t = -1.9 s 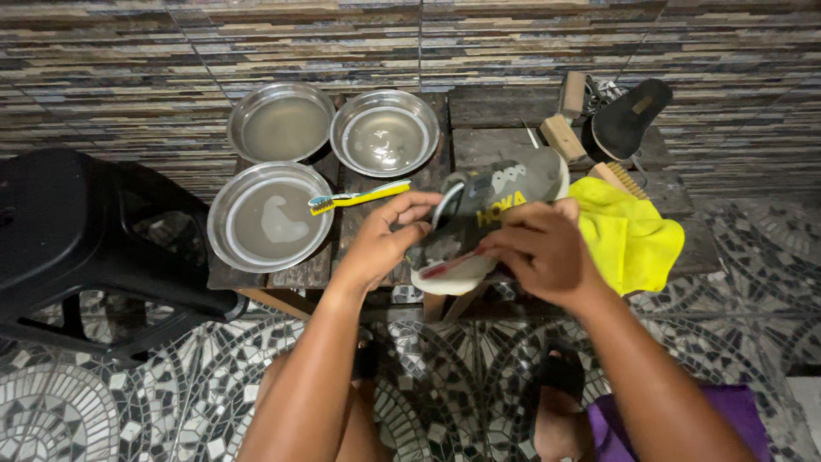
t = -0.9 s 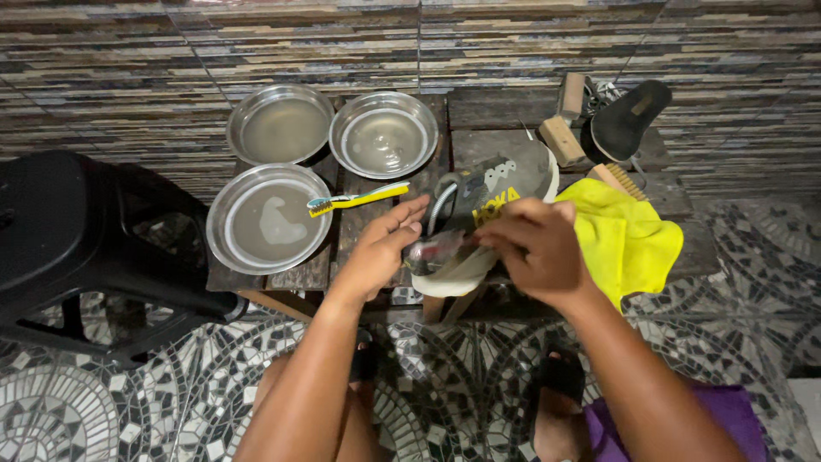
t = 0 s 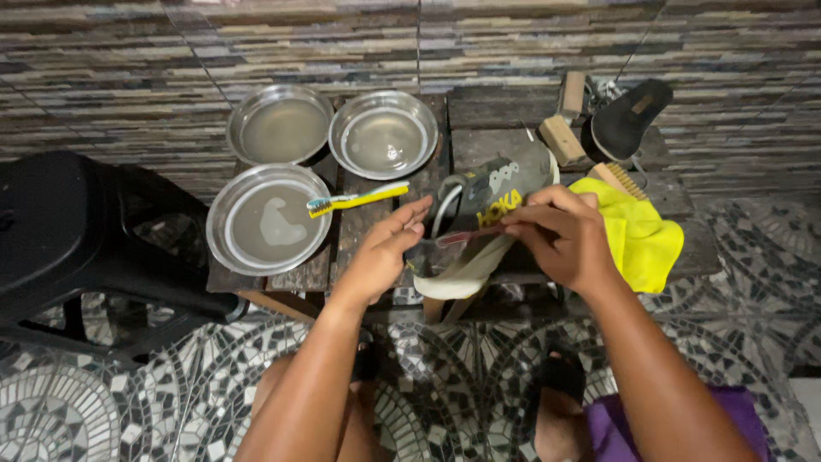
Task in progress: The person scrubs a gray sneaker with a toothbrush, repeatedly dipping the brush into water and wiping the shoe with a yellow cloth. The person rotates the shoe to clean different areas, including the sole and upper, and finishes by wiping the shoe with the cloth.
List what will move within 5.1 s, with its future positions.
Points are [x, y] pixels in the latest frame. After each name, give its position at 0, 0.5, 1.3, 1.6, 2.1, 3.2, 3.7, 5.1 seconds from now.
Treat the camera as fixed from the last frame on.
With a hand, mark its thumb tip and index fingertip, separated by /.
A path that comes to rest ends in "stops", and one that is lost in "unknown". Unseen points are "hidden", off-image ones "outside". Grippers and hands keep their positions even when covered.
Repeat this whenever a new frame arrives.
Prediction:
red toothbrush: [485, 232] [469, 244] [467, 254] [461, 254] [488, 236] [514, 228] [473, 248] [511, 214]
right hand: [504, 226]/[505, 221] [503, 234]/[496, 236] [516, 235]/[502, 244] [497, 239]/[497, 245] [518, 228]/[517, 227] [538, 223]/[530, 217] [496, 236]/[490, 232] [535, 213]/[533, 209]

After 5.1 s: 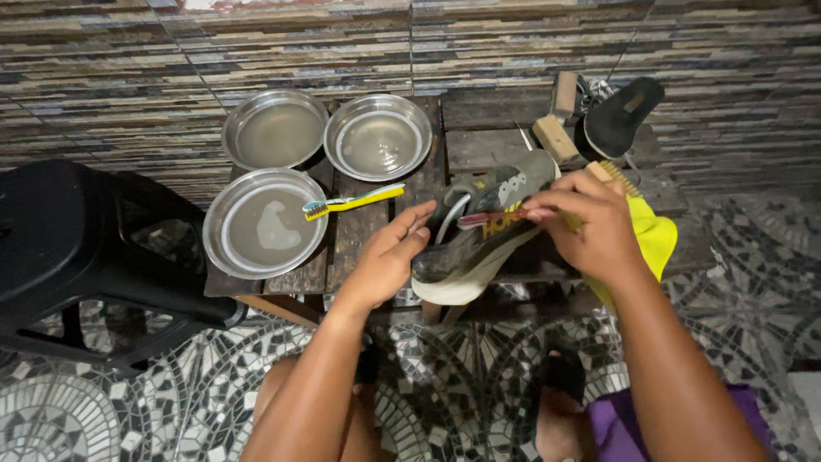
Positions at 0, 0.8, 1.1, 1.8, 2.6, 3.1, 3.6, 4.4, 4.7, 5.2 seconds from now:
red toothbrush: [505, 216] [483, 239] [501, 233] [491, 238] [461, 251] [487, 244] [498, 229] [484, 238] [483, 234] [514, 228]
right hand: [529, 214]/[527, 210] [504, 232]/[497, 231] [517, 228]/[515, 225] [525, 228]/[519, 232] [500, 241]/[486, 240] [508, 237]/[505, 233] [517, 224]/[512, 226] [508, 236]/[498, 231] [511, 230]/[504, 229] [533, 224]/[529, 221]

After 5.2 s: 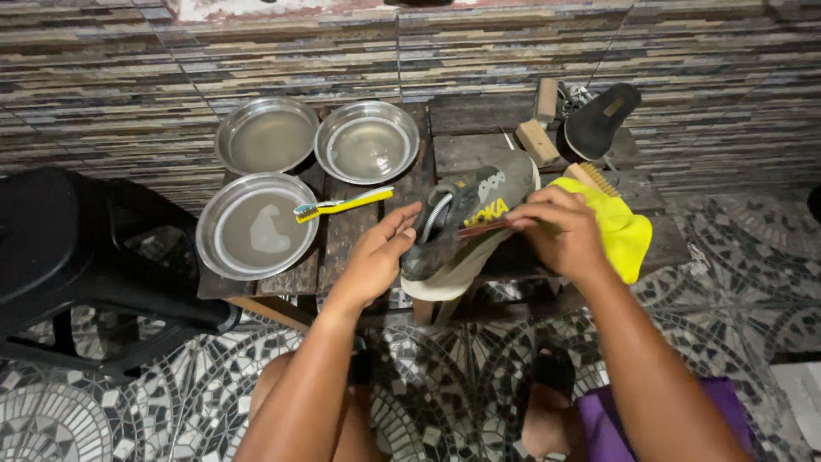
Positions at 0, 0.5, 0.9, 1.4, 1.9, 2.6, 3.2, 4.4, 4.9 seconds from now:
red toothbrush: [495, 226] [463, 253] [474, 246] [462, 242] [464, 260] [484, 247] [454, 270] [491, 215] [471, 242]
right hand: [513, 221]/[509, 219] [482, 239]/[482, 238] [494, 233]/[492, 229] [480, 230]/[480, 227] [485, 244]/[484, 241] [510, 234]/[509, 231] [477, 253]/[473, 252] [510, 211]/[506, 209] [492, 232]/[487, 232]

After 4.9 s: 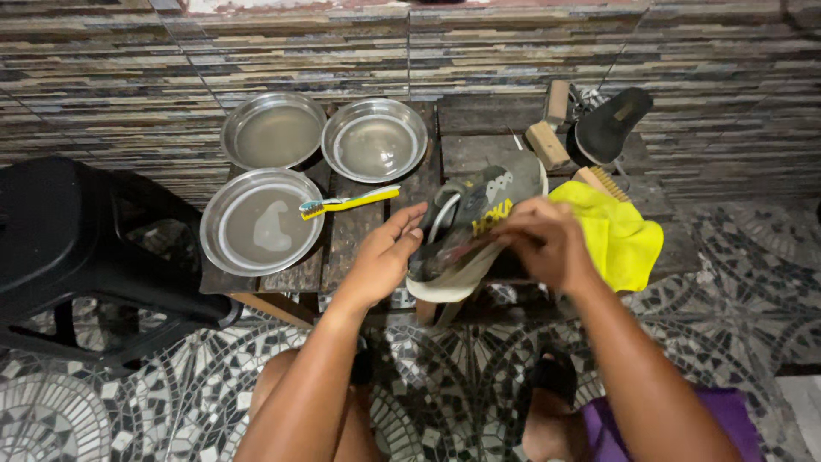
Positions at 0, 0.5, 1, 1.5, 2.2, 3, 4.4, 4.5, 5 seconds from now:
red toothbrush: [480, 244] [509, 227] [473, 250] [494, 220] [487, 229] [476, 250] [466, 255] [455, 262] [482, 243]
right hand: [502, 234]/[497, 233] [529, 221]/[526, 218] [492, 242]/[489, 236] [514, 218]/[508, 212] [512, 225]/[508, 219] [516, 233]/[505, 240] [495, 236]/[492, 236] [476, 247]/[473, 247] [501, 236]/[496, 232]

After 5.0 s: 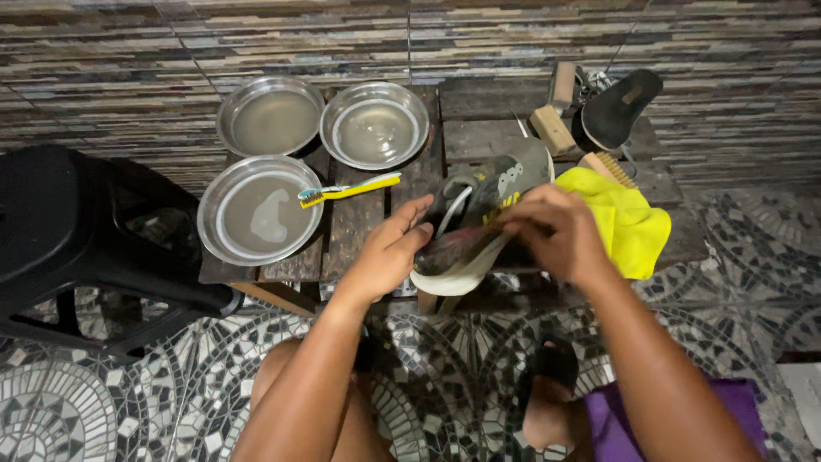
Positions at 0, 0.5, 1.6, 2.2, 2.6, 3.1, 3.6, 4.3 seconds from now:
red toothbrush: [485, 231] [512, 226] [505, 242] [482, 234] [519, 224] [483, 246] [522, 233] [517, 209]
right hand: [505, 224]/[500, 220] [531, 219]/[530, 213] [528, 222]/[520, 221] [511, 222]/[504, 222] [532, 209]/[529, 206] [507, 231]/[497, 229] [530, 219]/[526, 213] [536, 200]/[529, 196]

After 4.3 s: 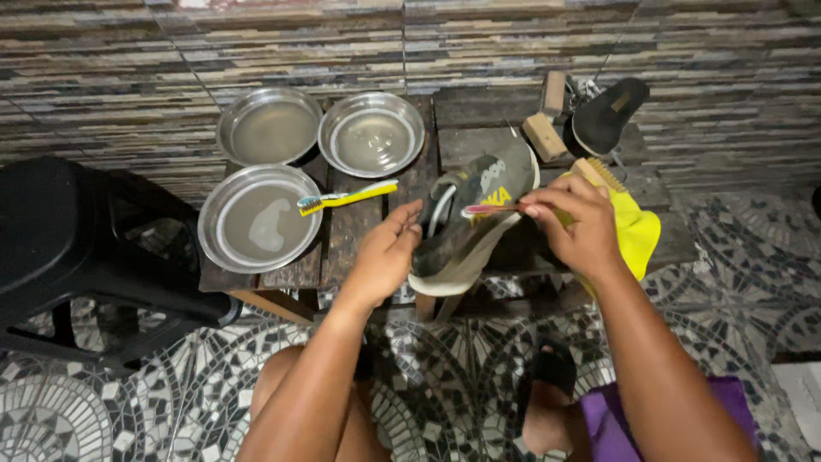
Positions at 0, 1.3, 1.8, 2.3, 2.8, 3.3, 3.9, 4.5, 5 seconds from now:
gray HOKA sneaker: [473, 214] [446, 199] [446, 200] [450, 199] [460, 195] stops
red toothbrush: [508, 208] [561, 192] [571, 235] stops
yellow cloth: [629, 228] [629, 228] [616, 226] [621, 226] [496, 226] [491, 212] [480, 248] [515, 235] [517, 237]
left hand: [416, 226]/[425, 203] [382, 222]/[405, 206] [389, 225]/[406, 212] [396, 226]/[415, 211] [405, 227]/[427, 209] [411, 229]/[434, 203] [396, 228]/[419, 199] [404, 230]/[428, 199] [401, 230]/[424, 208]
right hand: [529, 207]/[523, 203] [556, 218]/[553, 215] [558, 211]/[589, 191] [592, 212]/[610, 194] [448, 253]/[440, 244] [479, 219]/[452, 206] [456, 264]/[425, 254] [472, 219]/[468, 185] [462, 245]/[451, 239]

